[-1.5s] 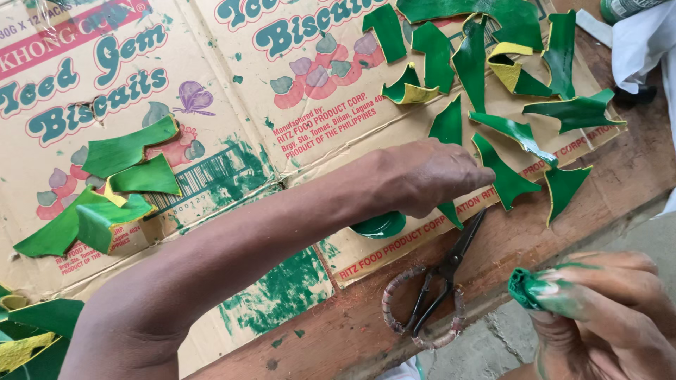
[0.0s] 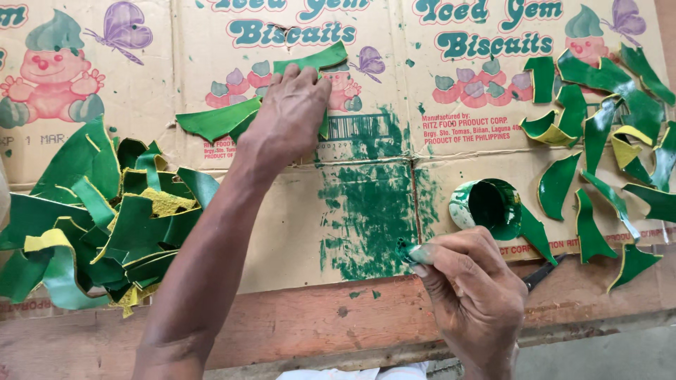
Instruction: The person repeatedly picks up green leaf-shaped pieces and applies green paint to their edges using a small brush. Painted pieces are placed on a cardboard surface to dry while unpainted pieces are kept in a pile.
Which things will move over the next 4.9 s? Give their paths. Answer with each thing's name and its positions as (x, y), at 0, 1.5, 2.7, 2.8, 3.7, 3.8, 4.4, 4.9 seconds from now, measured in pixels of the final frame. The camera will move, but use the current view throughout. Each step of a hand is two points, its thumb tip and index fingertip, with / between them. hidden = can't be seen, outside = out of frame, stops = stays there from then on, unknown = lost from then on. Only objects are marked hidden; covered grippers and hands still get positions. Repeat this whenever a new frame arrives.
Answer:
small paint-soaked green cloth wad: (408, 253) (482, 194) (392, 184) (399, 187) (418, 229) (415, 227) (415, 227) (375, 210)
triangular green piece with curled yellow tip: hidden (370, 206) (357, 203) (374, 201) (369, 239) (371, 236) (366, 250) (368, 244)
left hand: (298, 131)/(316, 100) (374, 257)/(370, 212) (367, 266)/(359, 216) (346, 247)/(358, 212) (369, 253)/(366, 218) (369, 254)/(368, 218) (350, 244)/(361, 219) (364, 266)/(360, 226)
right hand: (411, 258)/(421, 245) (490, 201)/(481, 190) (391, 189)/(391, 173) (400, 194)/(401, 179) (419, 236)/(422, 223) (417, 236)/(420, 221) (417, 237)/(422, 223) (382, 218)/(376, 205)

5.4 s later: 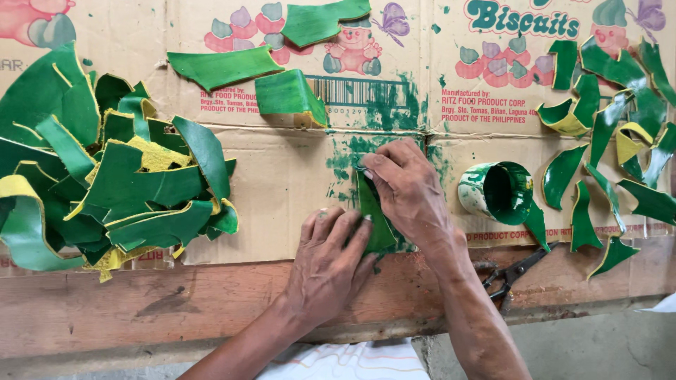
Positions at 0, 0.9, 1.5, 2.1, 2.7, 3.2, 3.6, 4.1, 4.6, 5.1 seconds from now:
small paint-soaked green cloth wad: (362, 166) (365, 195) (372, 209) (370, 250) (385, 207) (392, 259) (374, 197) (374, 217) (375, 208) (353, 276)
triangular green piece with curled yellow tip: (373, 213) (373, 230) (373, 235) (375, 223) (375, 228) (374, 221) (376, 226) (368, 222) stops
left hand: (373, 258)/(368, 220) (335, 174)/(373, 158) (341, 200)/(376, 200) (349, 205)/(375, 201) (342, 193)/(375, 181) (341, 182)/(374, 176) (344, 181)/(372, 173) (341, 180)/(371, 177) (342, 184)/(377, 180) (346, 191)/(373, 187)
right hand: (369, 170)/(364, 161) (379, 204)/(368, 192) (382, 223)/(372, 209) (383, 262)/(374, 247) (399, 216)/(392, 207) (405, 259)/(396, 254) (387, 205)/(381, 195) (383, 221)/(374, 216) (385, 217)/(379, 208) (377, 283)/(365, 273)

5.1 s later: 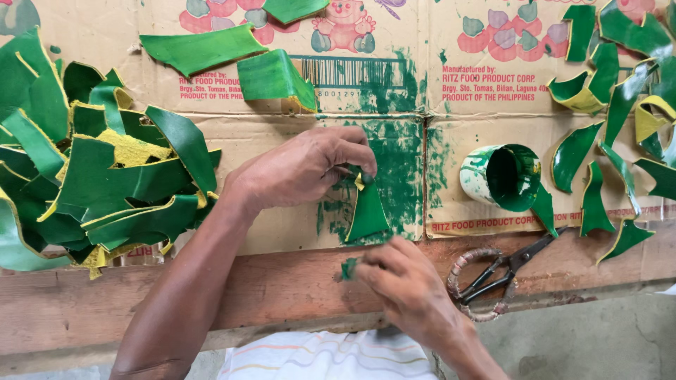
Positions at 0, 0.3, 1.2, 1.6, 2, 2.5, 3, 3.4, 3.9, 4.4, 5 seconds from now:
small paint-soaked green cloth wad: (349, 269) (402, 220) (391, 281) (503, 288) (595, 276) (587, 257) (553, 282) (478, 272) (461, 272) (406, 194) (333, 138)
triangular green piece with curled yellow tip: (367, 213) (374, 210) (380, 201) (473, 126) (569, 125) (556, 137) (547, 137) stops
curved rectangular green piece: (275, 78) (275, 78) (275, 78) (275, 78) (275, 78) (275, 78) (275, 78) (275, 78) (327, 138) (343, 178) (336, 180)
left hand: (340, 180)/(368, 176) (335, 174)/(367, 169) (340, 172)/(370, 158) (434, 90)/(457, 66) (566, 75)/(593, 64) (543, 95)/(579, 91) (511, 191)/(589, 162) (292, 92)/(279, 35) (322, 140)/(308, 117) (336, 195)/(337, 173) (332, 236)/(332, 187)
right hand: (374, 276)/(361, 265) (411, 229)/(407, 218) (405, 296)/(401, 281) (500, 296)/(532, 285) (581, 286)/(629, 273) (581, 265)/(611, 253) (547, 279)/(580, 279) (476, 278)/(500, 267) (458, 279)/(479, 268) (409, 203)/(411, 189) (346, 144)/(338, 130)

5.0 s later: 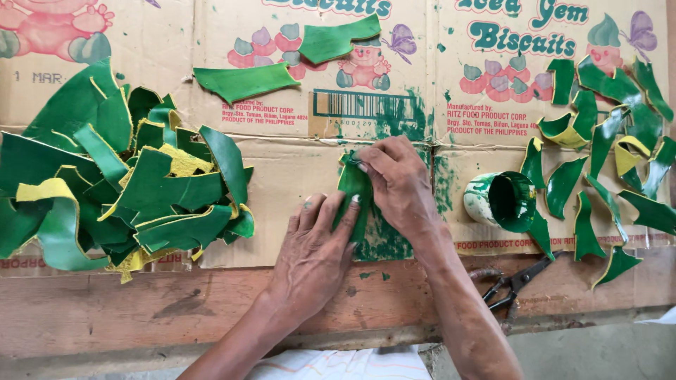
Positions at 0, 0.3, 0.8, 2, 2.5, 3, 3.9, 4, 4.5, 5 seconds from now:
small paint-soaked green cloth wad: (354, 159) (353, 207) (342, 165) (347, 248) (348, 247) (351, 248) (367, 198) (367, 218) (362, 163) (375, 197)
left hand: (350, 246)/(352, 202) (349, 250)/(343, 215) (344, 248)/(343, 224) (344, 175)/(353, 160) (340, 185)/(372, 153) (340, 204)/(366, 150) (340, 204)/(351, 154) (340, 202)/(351, 154) (339, 205)/(351, 154) (339, 210)/(352, 158)
right hand: (365, 165)/(359, 153) (368, 214)/(356, 201) (352, 173)/(344, 164) (373, 264)/(351, 245) (376, 266)/(353, 243) (375, 267)/(354, 244) (377, 202)/(368, 197) (374, 219)/(367, 217) (376, 170)/(368, 160) (386, 205)/(376, 201)

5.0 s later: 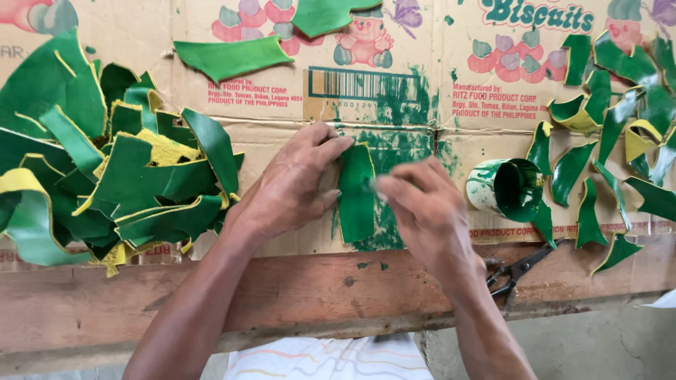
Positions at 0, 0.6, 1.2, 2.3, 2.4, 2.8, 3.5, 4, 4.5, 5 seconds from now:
small paint-soaked green cloth wad: (374, 185) (353, 226) (396, 288) (544, 249) (541, 247) (542, 244) (511, 254) (455, 196) (365, 131) (357, 155)
curved rectangular green piece: (356, 193) (372, 178) (372, 178) (563, 59) (569, 58) (582, 49) (558, 85) stops
long notched green piece: (328, 14) (328, 14) (328, 14) (328, 14) (328, 14) (328, 14) outside (394, 169) (364, 171) (358, 166)
left hand: (335, 198)/(350, 142) (330, 175)/(350, 124) (404, 188)/(362, 121) (568, 75)/(570, 18) (576, 75)/(580, 13) (599, 58)/(576, 27) (357, 24)/outside (391, 190)/(382, 143) (349, 212)/(349, 197) (342, 209)/(340, 199)
right hand: (386, 194)/(375, 189) (375, 235)/(352, 219) (415, 302)/(405, 290) (532, 261)/(568, 244) (533, 259)/(567, 244) (530, 260)/(566, 240) (505, 261)/(533, 248) (451, 205)/(458, 189) (371, 142)/(369, 128) (363, 161)/(358, 153)

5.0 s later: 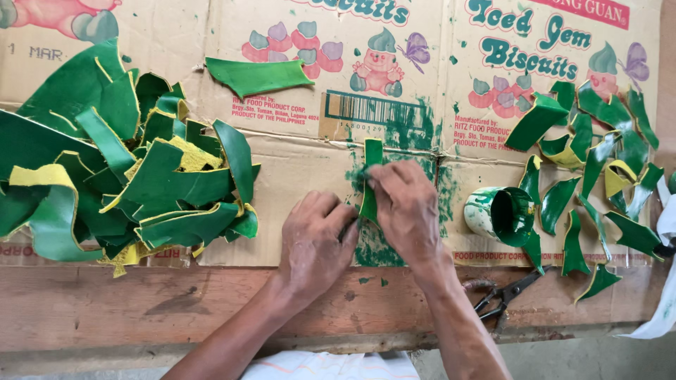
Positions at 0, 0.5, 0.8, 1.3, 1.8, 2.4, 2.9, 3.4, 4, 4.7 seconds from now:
small paint-soaked green cloth wad: (369, 174) (402, 207) (390, 180) (392, 178) (408, 168) (372, 203) (391, 142) (437, 182) (420, 184) (404, 142)
long notched green piece: (371, 185) (381, 189) (382, 188) (384, 184) (386, 188) (381, 179) (385, 189) (401, 185) stops
left hand: (355, 224)/(354, 214) (353, 220)/(357, 146) (363, 220)/(374, 132) (364, 219)/(374, 131) (367, 219)/(369, 123) (357, 221)/(367, 128) (361, 223)/(368, 130) (362, 220)/(378, 135) (375, 217)/(381, 134) (374, 218)/(383, 135)
right hand: (374, 180)/(371, 173) (402, 219)/(400, 208) (397, 191)/(395, 178) (400, 191)/(394, 180) (413, 175)/(414, 163) (389, 209)/(378, 199) (406, 145)/(396, 136) (441, 191)/(444, 175) (426, 191)/(423, 180) (411, 150)/(408, 137)

